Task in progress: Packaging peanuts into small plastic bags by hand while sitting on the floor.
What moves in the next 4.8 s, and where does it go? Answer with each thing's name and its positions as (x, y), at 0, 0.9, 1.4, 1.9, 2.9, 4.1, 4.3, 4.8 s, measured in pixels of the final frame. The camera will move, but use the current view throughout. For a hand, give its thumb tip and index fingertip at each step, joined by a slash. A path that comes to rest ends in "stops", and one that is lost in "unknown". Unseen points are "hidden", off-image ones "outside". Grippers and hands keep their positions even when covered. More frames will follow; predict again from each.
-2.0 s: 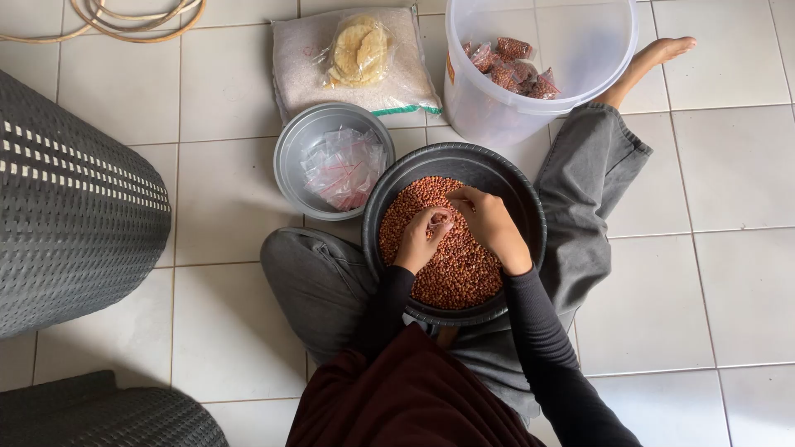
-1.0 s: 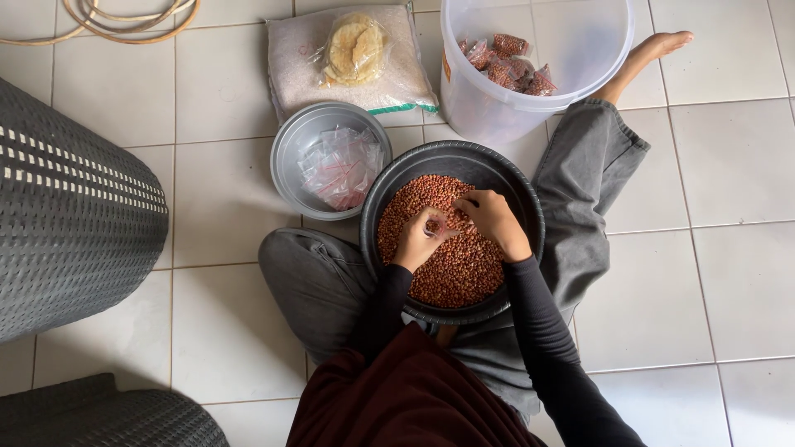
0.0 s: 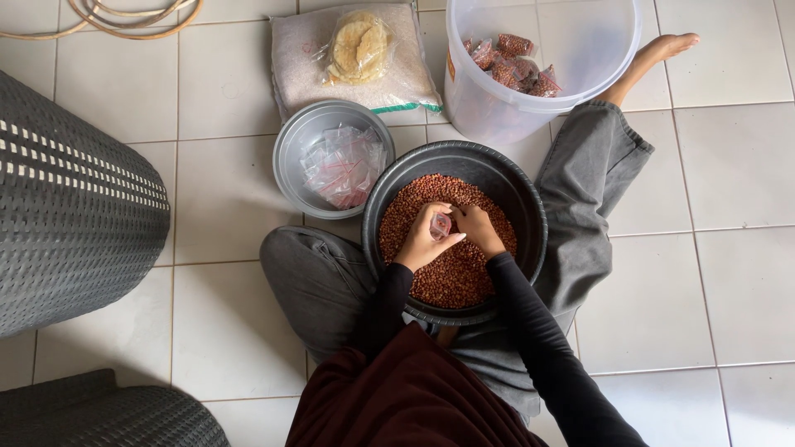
left hand: (464, 236)/(448, 212) (459, 231)/(439, 196) (459, 230)/(439, 198) (446, 217)/(433, 193) (450, 223)/(440, 196) (450, 221)/(436, 195) (449, 221)/(436, 193) (449, 215)/(453, 197)
right hand: (451, 208)/(456, 217) (451, 204)/(450, 202) (451, 196)/(447, 194) (442, 218)/(448, 230) (457, 199)/(454, 197) (456, 203)/(451, 200) (464, 210)/(457, 197) (430, 236)/(436, 229)

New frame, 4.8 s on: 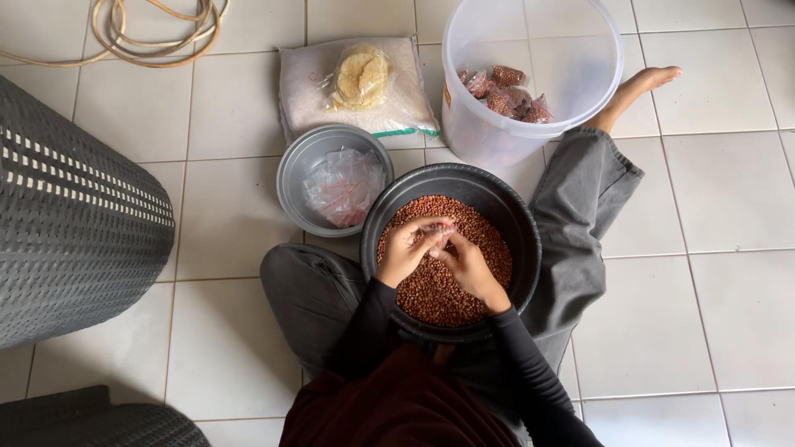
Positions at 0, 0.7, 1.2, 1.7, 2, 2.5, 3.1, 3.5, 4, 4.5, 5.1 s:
small clear plastic peanut bag: (439, 238) (443, 242) (436, 255) stops
left hand: (444, 234)/(449, 217) (442, 234)/(439, 220) (435, 244)/(434, 242) (433, 241)/(431, 245) (433, 245)/(431, 246) (434, 250)/(433, 244) (432, 242)/(429, 239) (430, 242)/(422, 230) (432, 245)/(429, 243) stops
right hand: (426, 255)/(433, 248) (447, 239)/(442, 236) (442, 240)/(442, 245) (446, 237)/(439, 246) (443, 244)/(437, 245) (437, 243)/(434, 243) (437, 247)/(434, 247) (439, 246)/(438, 248) (448, 240)/(442, 248) (444, 243)/(441, 246) (449, 241)/(449, 244)

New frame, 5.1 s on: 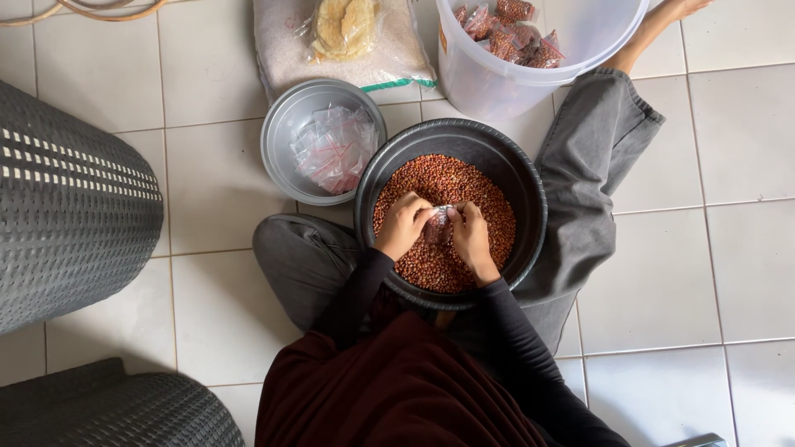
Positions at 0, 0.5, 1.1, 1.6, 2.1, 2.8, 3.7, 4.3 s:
small clear plastic peanut bag: (437, 225) (438, 224) (434, 222) (436, 222) (435, 220) (439, 204) (456, 123) (529, 33)
left hand: (432, 210)/(430, 212) (438, 205)/(434, 207) (427, 206)/(422, 207) (433, 210)/(430, 212) (429, 213)/(434, 202) (441, 221)/(433, 206) (427, 99)/(410, 86) (399, 115)/(388, 87)
right hand: (451, 206)/(452, 209) (455, 199)/(447, 207) (445, 207)/(444, 209) (440, 209)/(441, 210) (439, 213)/(440, 212) (437, 201)/(437, 195) (474, 100)/(484, 87) (466, 108)/(474, 92)

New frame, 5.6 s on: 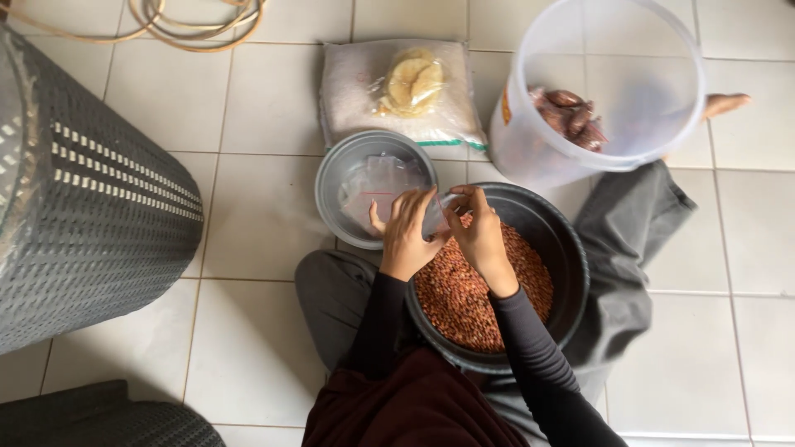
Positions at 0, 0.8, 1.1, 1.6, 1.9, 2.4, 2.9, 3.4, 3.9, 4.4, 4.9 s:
small clear plastic peanut bag: (439, 212) (512, 275) (497, 267) (486, 258) (484, 261) (484, 266) (475, 265) (481, 265) stops
left hand: (452, 236)/(437, 186) (526, 295)/(529, 259) (503, 275)/(501, 264) (496, 269)/(487, 241) (494, 272)/(485, 244) (495, 275)/(489, 245) (487, 268)/(482, 248) (498, 274)/(487, 247) (499, 277)/(488, 251) (501, 279)/(491, 253) (498, 274)/(488, 247)
right hand: (448, 213)/(454, 190) (524, 275)/(521, 265) (511, 256)/(508, 247) (479, 260)/(482, 266) (505, 264)/(500, 262) (501, 255)/(495, 249) (481, 249)/(487, 244) (479, 270)/(487, 279) (505, 267)/(502, 267) (505, 252)/(498, 249) (486, 254)/(490, 257)

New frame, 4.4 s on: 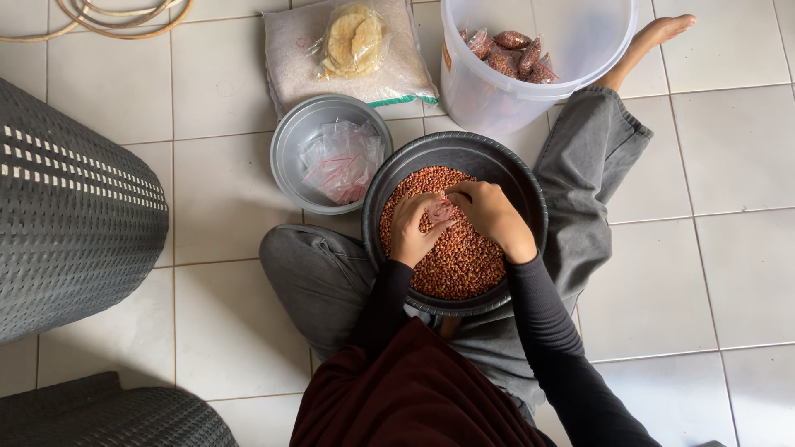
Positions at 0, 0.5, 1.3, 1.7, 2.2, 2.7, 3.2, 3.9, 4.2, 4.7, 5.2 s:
right hand: (451, 193)/(446, 192) (448, 205)/(454, 209) (457, 193)/(454, 192) (456, 183)/(452, 179) (434, 223)/(446, 232) (456, 216)/(455, 214) (451, 195)/(446, 191) (429, 221)/(432, 226) (442, 232)/(451, 242) (457, 195)/(457, 194) (453, 185)/(451, 174)

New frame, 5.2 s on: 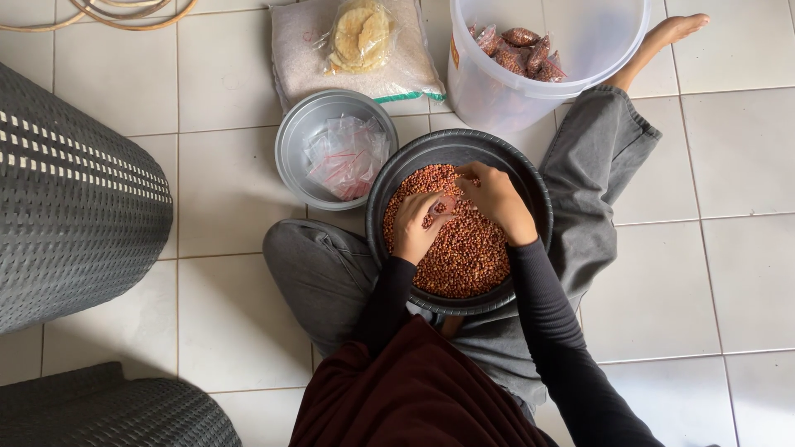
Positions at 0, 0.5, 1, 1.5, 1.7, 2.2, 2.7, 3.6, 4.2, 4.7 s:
small clear plastic peanut bag: (439, 210) (434, 202) (442, 206) (443, 206) (445, 205) (430, 201) (415, 202) (431, 212) (431, 217) (436, 219)
left hand: (454, 216)/(444, 192) (445, 208)/(434, 189) (453, 213)/(442, 188) (454, 215)/(431, 178) (455, 215)/(416, 177) (444, 206)/(399, 174) (415, 199)/(380, 174) (455, 215)/(441, 209) (457, 219)/(444, 213) (463, 223)/(445, 215)
right hand: (459, 184)/(458, 173) (427, 188)/(420, 190) (453, 225)/(461, 225) (459, 196)/(459, 193) (454, 191)/(452, 188) (455, 165)/(458, 170) (422, 222)/(423, 232) (452, 203)/(456, 210) (456, 189)/(456, 198) (443, 193)/(443, 199)

